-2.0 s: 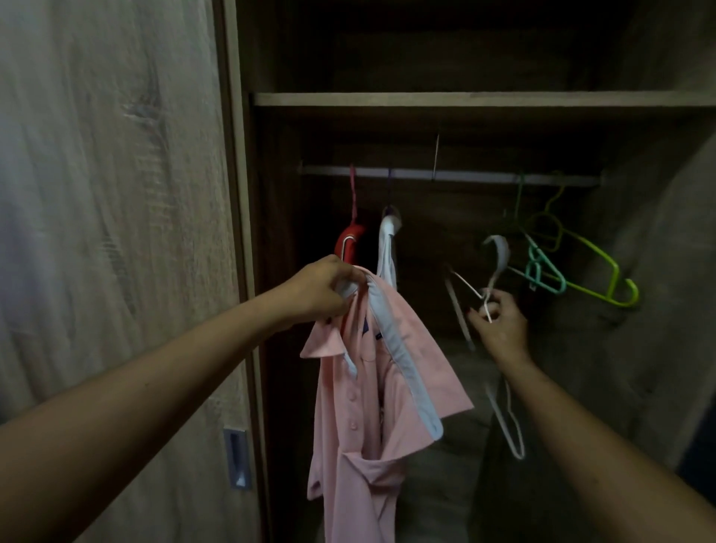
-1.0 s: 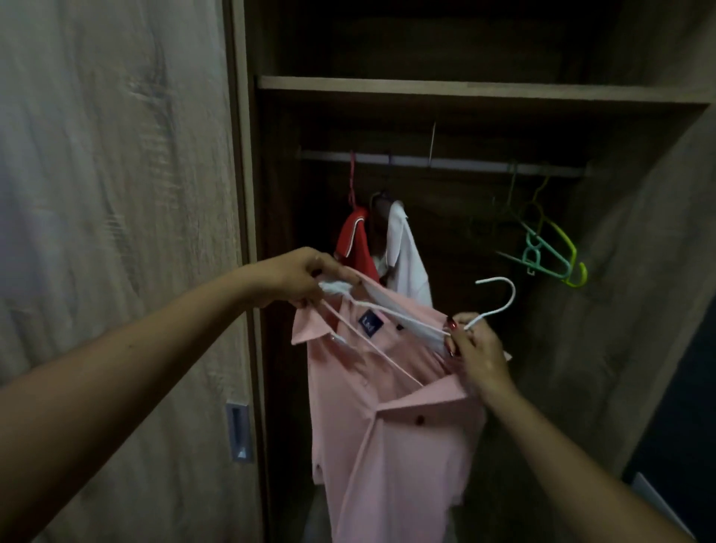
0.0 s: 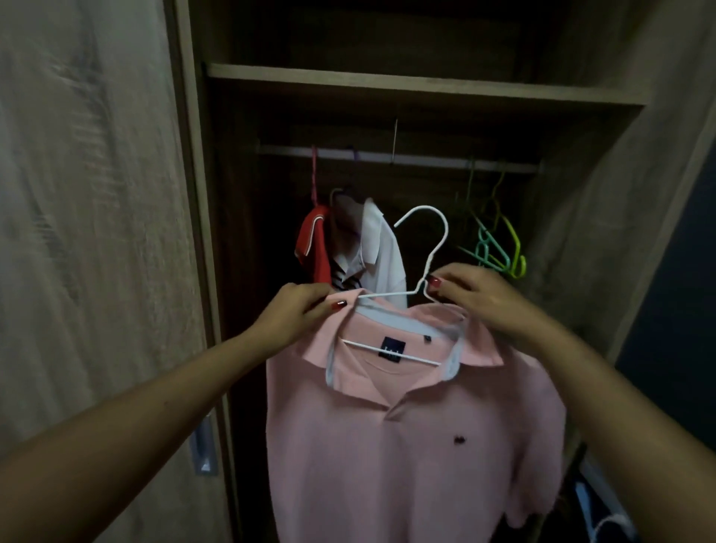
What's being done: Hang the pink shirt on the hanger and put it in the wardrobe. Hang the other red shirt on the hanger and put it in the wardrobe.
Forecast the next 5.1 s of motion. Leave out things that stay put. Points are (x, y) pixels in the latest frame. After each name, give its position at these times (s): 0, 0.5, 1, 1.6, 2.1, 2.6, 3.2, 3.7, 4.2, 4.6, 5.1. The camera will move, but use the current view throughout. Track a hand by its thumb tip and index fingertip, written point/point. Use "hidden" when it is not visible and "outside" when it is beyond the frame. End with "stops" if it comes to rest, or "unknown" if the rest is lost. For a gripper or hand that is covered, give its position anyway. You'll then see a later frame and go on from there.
pink polo shirt: (403, 442) (413, 415) (403, 438) (409, 438) (418, 417) (433, 367) (387, 333) (389, 355) hidden hidden hidden
white wire hanger: (408, 313) (417, 283) (428, 318) (412, 307) (405, 281) (394, 240) (410, 184) (412, 210) stops
white polo shirt with dark stripes: (375, 257) (375, 257) (375, 257) (375, 257) (375, 257) (322, 267) (314, 301) (326, 317) (401, 304) stops
left hand: (342, 302)/(333, 311) (356, 271)/(346, 283) (366, 299)/(352, 303) (337, 295)/(333, 298) (337, 272)/(335, 278) (300, 260)/(294, 249) (293, 260)/(288, 248) (294, 274)/(293, 259) outside/(13, 356) unknown
right hand: (433, 285)/(429, 291) (503, 281)/(490, 299) (478, 304)/(480, 309) (451, 301)/(453, 321) (487, 307)/(462, 287) (441, 244)/(427, 235) (408, 211)/(402, 201) (375, 262)/(370, 245) (98, 349)/(74, 341) outside outside

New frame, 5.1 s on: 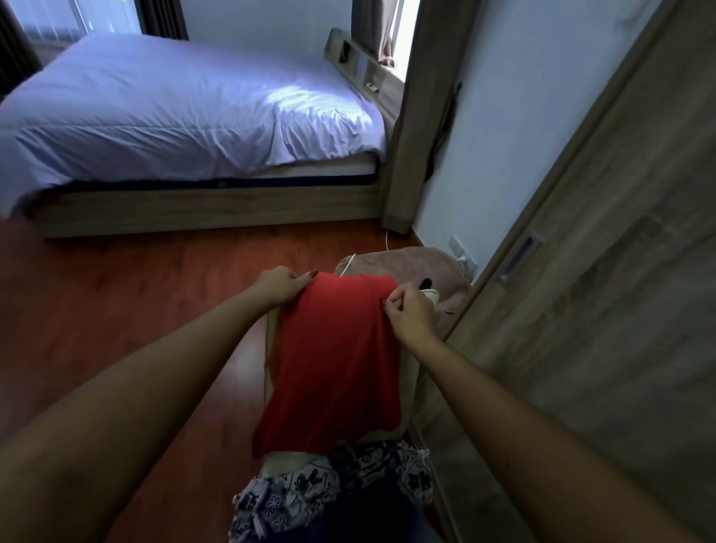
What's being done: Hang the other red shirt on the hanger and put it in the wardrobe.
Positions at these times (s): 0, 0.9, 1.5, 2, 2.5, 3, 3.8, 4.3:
red polo shirt with rainbow trim: (333, 358) (370, 365) (485, 363) outside hidden hidden hidden hidden
left hand: (317, 272)/(301, 297) (372, 365)/(377, 369) (415, 339)/(460, 322) unknown
right hand: (389, 296)/(394, 297) (403, 299)/(402, 305) (593, 296)/(568, 296) outside unknown

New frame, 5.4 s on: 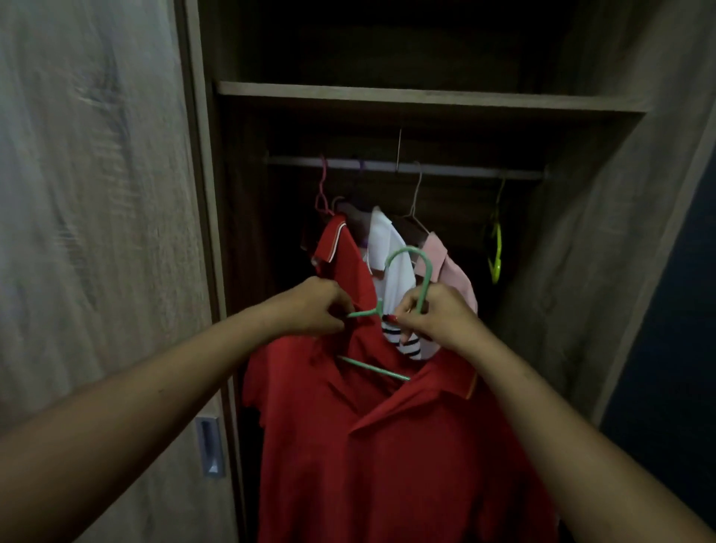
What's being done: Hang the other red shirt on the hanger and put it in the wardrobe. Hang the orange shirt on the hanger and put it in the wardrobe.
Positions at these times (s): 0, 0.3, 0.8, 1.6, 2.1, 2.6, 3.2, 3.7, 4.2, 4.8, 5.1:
pink polo shirt: (447, 274) (447, 274) (447, 274) (447, 274) (389, 270) (379, 317) (374, 314) (385, 338) (452, 336) stops
red polo shirt with rainbow trim: (386, 448) (392, 451) (420, 425) (575, 445) (527, 411) (470, 334) (443, 320) (438, 346) (498, 314) stops
mint green plastic hanger: (386, 325) (390, 329) (415, 297) (561, 292) (512, 271) (470, 199) (445, 198) (444, 208) stops
left hand: (336, 319)/(352, 311) (331, 336)/(332, 330) (361, 294)/(353, 295) (458, 277)/(454, 278) (376, 265)/(377, 266) (375, 264)/(389, 245) (364, 288)/(377, 266) (362, 318)/(375, 299) (103, 371)/(119, 353) outside outside
right hand: (399, 325)/(400, 332) (406, 313)/(410, 313) (476, 320)/(477, 327) (642, 307)/(642, 325) (575, 282)/(578, 297) (476, 207)/(484, 213) (448, 222)/(455, 226) (446, 261)/(440, 238) (170, 332)/(157, 326) outside outside

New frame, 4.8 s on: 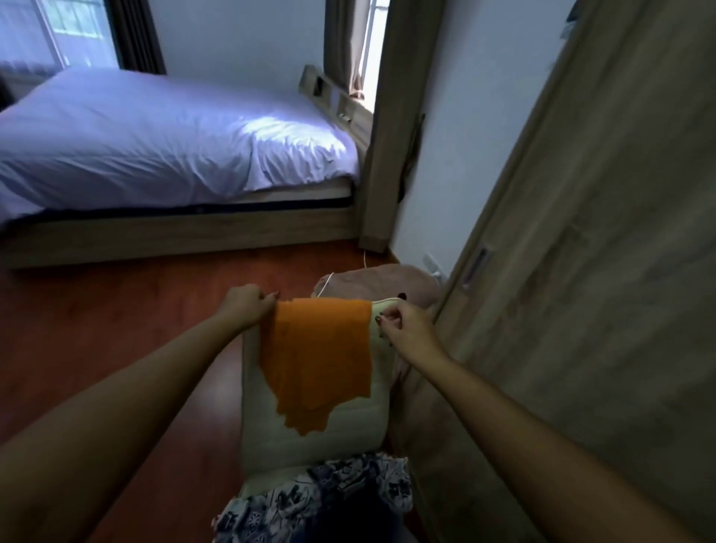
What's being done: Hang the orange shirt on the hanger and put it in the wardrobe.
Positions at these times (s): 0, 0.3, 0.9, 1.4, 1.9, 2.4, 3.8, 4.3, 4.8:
orange T-shirt: (317, 358) (315, 350) (405, 399) outside hidden hidden hidden hidden hidden
left hand: (279, 293)/(266, 311) (295, 298)/(279, 304) unknown
right hand: (379, 317)/(381, 315) (354, 322)/(357, 328) (455, 344)/(437, 344) outside unknown

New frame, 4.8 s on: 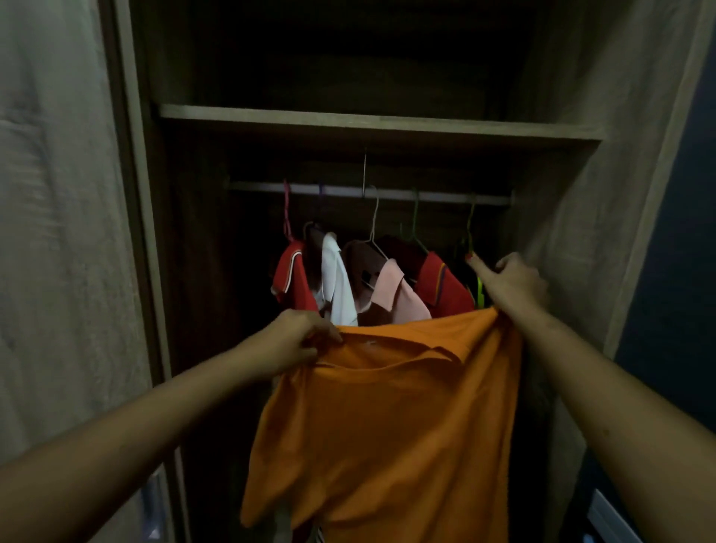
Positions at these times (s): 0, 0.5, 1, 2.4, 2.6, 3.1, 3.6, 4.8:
orange T-shirt: (392, 425) (340, 431) (284, 432) (269, 467) (258, 482) (266, 468) (306, 485) (395, 464)
lime yellow plastic hanger: (478, 280) (494, 239) (492, 343) (302, 333) (299, 292) (305, 352) (333, 382) (392, 327)
left hand: (319, 345)/(341, 334) (313, 328)/(315, 300) (280, 330)/(315, 293) (242, 327)/(294, 314) (261, 343)/(316, 326) (239, 323)/(286, 301) (221, 357)/(242, 358) (344, 323)/(350, 331)
right hand: (470, 261)/(495, 271) (498, 279)/(499, 288) (480, 353)/(487, 343) (374, 354)/(362, 360) (367, 323)/(352, 323) (361, 382)/(352, 394) (397, 395)/(394, 406) (499, 354)/(497, 367)

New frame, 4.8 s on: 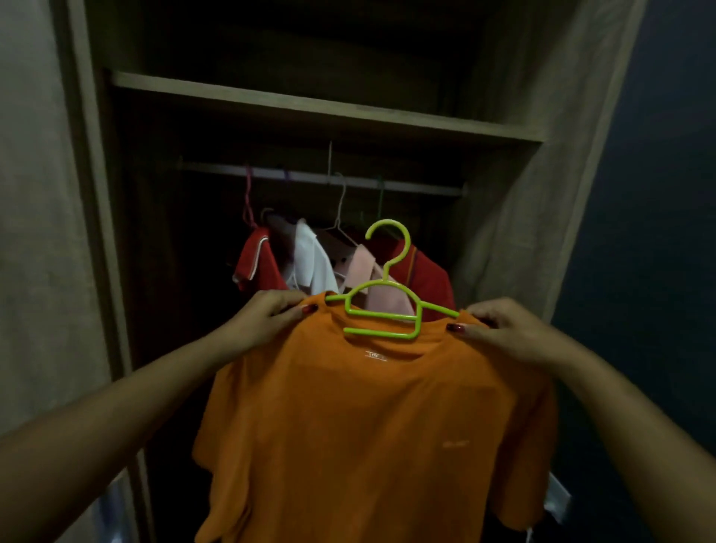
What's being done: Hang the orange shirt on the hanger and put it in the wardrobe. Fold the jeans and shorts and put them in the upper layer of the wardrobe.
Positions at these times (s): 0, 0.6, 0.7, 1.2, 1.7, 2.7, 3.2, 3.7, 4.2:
pink polo shirt: (375, 286) (375, 286) (375, 286) (375, 286) (354, 336) (325, 377) (277, 495) hidden hidden
red polo shirt with rainbow trim: (423, 280) (423, 280) (423, 280) (373, 264) (363, 262) (354, 352) hidden hidden hidden
orange T-shirt: (375, 431) (508, 417) (524, 420) (525, 393) (431, 335) (430, 333) hidden hidden hidden
lime yellow plastic hanger: (384, 305) (519, 278) (535, 280) (530, 252) (438, 219) (415, 233) hidden hidden hidden
left hand: (318, 306)/(323, 315) (433, 269)/(435, 261) (426, 276)/(423, 271) (377, 284)/(365, 286) (362, 285)/(360, 276) (309, 328)/(311, 291) outside unknown
right hand: (462, 326)/(459, 338) (594, 297)/(581, 324) (604, 300)/(592, 329) (589, 256)/(590, 278) (462, 229)/(459, 235) (357, 290)/(349, 281) outside outside outside

